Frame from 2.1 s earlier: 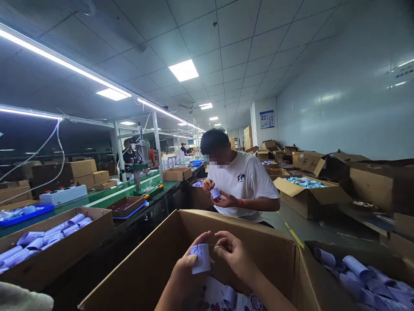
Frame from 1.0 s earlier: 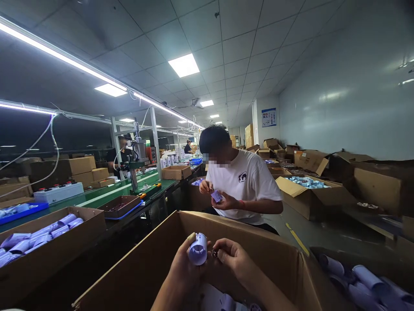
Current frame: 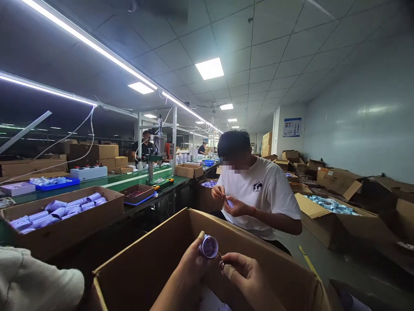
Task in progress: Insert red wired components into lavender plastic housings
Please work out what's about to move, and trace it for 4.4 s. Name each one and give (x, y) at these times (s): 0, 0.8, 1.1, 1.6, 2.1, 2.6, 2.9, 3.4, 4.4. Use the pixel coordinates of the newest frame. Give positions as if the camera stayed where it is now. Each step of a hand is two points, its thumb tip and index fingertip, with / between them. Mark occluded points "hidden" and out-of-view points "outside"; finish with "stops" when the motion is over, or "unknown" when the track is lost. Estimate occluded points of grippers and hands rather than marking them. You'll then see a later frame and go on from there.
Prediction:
lavender plastic housing: (208, 246) (209, 247) (216, 252) (222, 254) (224, 254) (228, 263) (226, 264) (258, 256) hidden
red wired component: (222, 264) (216, 274) (223, 259) hidden hidden hidden hidden hidden hidden
left hand: (206, 233)/(207, 244) (205, 231)/(208, 239) (213, 236)/(215, 238) (218, 240)/(224, 249) (220, 241)/(226, 246) (229, 252)/(231, 253) (227, 254)/(229, 253) (226, 246)/(224, 239) (217, 302)/(213, 295)
right hand: (222, 265)/(217, 263) (216, 275)/(212, 271) (222, 262)/(218, 252) (225, 261)/(220, 258) (227, 258)/(226, 252) (234, 266)/(229, 261) (231, 272)/(222, 247) (265, 267)/(261, 245) outside

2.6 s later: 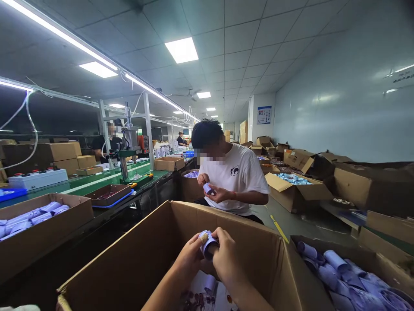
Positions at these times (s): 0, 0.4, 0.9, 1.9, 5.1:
lavender plastic housing: (208, 244) (207, 246) (234, 232) hidden hidden
left hand: (209, 234)/(211, 235) (207, 237)/(210, 236) (206, 230)/(205, 224) (202, 280)/(198, 275) (202, 230)/(202, 230)
right hand: (214, 245)/(209, 242) (212, 252)/(203, 231) (240, 240)/(237, 222) (197, 310)/outside (204, 229)/(206, 230)

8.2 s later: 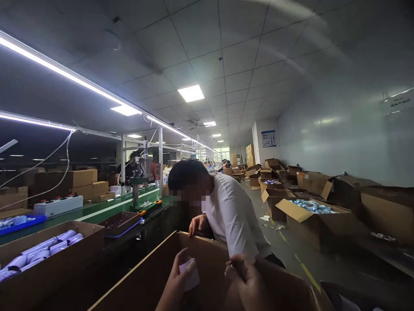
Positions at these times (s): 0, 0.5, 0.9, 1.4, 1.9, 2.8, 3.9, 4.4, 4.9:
lavender plastic housing: (190, 275) (187, 270) (192, 276) (198, 284) (200, 289) (212, 308) outside (216, 306) (214, 285)
red wired component: (231, 264) (219, 287) (213, 299) (214, 301) (211, 308) hidden hidden hidden hidden
left hand: (192, 264)/(189, 250) (196, 277)/(191, 258) (194, 290)/(195, 263) (203, 299)/(201, 273) (203, 306)/(206, 278) outside/(222, 297) outside outside/(220, 293) (223, 301)/(219, 273)
right hand: (226, 266)/(227, 264) (214, 292)/(216, 289) (208, 309)/(209, 304) (208, 308)/(210, 302) outside outside/(209, 310) outside/(209, 296) unknown

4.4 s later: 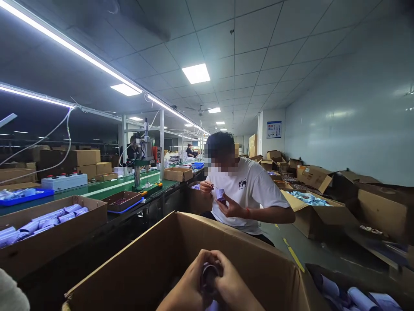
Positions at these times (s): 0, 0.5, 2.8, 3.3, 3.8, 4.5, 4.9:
lavender plastic housing: (209, 276) (209, 260) hidden hidden hidden hidden hidden
lavender plastic housing: hidden hidden hidden hidden outside outside (198, 249)
left hand: (214, 295)/(213, 266) (215, 273)/(214, 250) (203, 297)/(204, 278) (206, 286)/(208, 277) (205, 289)/(204, 283) (203, 289)/(200, 286) (187, 237)/(187, 244)

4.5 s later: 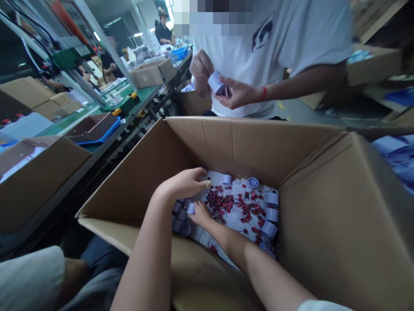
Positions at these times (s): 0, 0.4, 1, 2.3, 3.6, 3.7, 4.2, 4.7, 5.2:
lavender plastic housing: (191, 208) (197, 152) (191, 186) (199, 180) (199, 173) (198, 173) (195, 180) (195, 182) (202, 183)
red wired component: hidden hidden (213, 144) (225, 156) (224, 155) (224, 154) (224, 153) (225, 161) (226, 171)
left hand: (210, 184)/(208, 179) (176, 146)/(181, 152) (195, 192)/(194, 171) (186, 155)/(207, 147) (175, 147)/(198, 137) (176, 147)/(197, 137) (173, 152)/(201, 139) (172, 152)/(203, 141) (183, 152)/(210, 143)
right hand: (189, 217)/(191, 209) (192, 159)/(197, 152) (210, 150)/(204, 148) (216, 160)/(227, 160) (221, 155)/(215, 151) (223, 154)/(217, 152) (217, 164)/(218, 150) (212, 177)/(215, 154) (212, 203)/(226, 160)

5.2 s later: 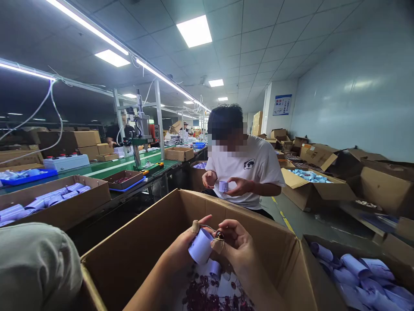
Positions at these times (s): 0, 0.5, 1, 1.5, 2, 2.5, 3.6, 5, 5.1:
lavender plastic housing: (201, 246) (206, 258) (205, 250) (205, 243) (205, 244) (203, 237) (204, 238) (197, 225) (195, 223)
red wired component: (219, 234) (223, 232) (226, 234) (220, 233) (219, 235) (214, 243) (210, 267) (213, 247) (213, 246)
left hand: (197, 219)/(212, 218) (205, 242)/(220, 238) (201, 245)/(217, 233) (206, 245)/(213, 228) (206, 246)/(213, 230) (212, 250)/(209, 226) (212, 256)/(210, 226) (202, 229)/(197, 216) (202, 226)/(195, 216)
right hand: (210, 247)/(220, 229) (214, 238)/(226, 223) (217, 240)/(225, 233) (218, 239)/(220, 228) (214, 245)/(222, 233) (212, 247)/(218, 234) (215, 269)/(213, 271) (211, 254)/(215, 246) (212, 251)/(217, 244)

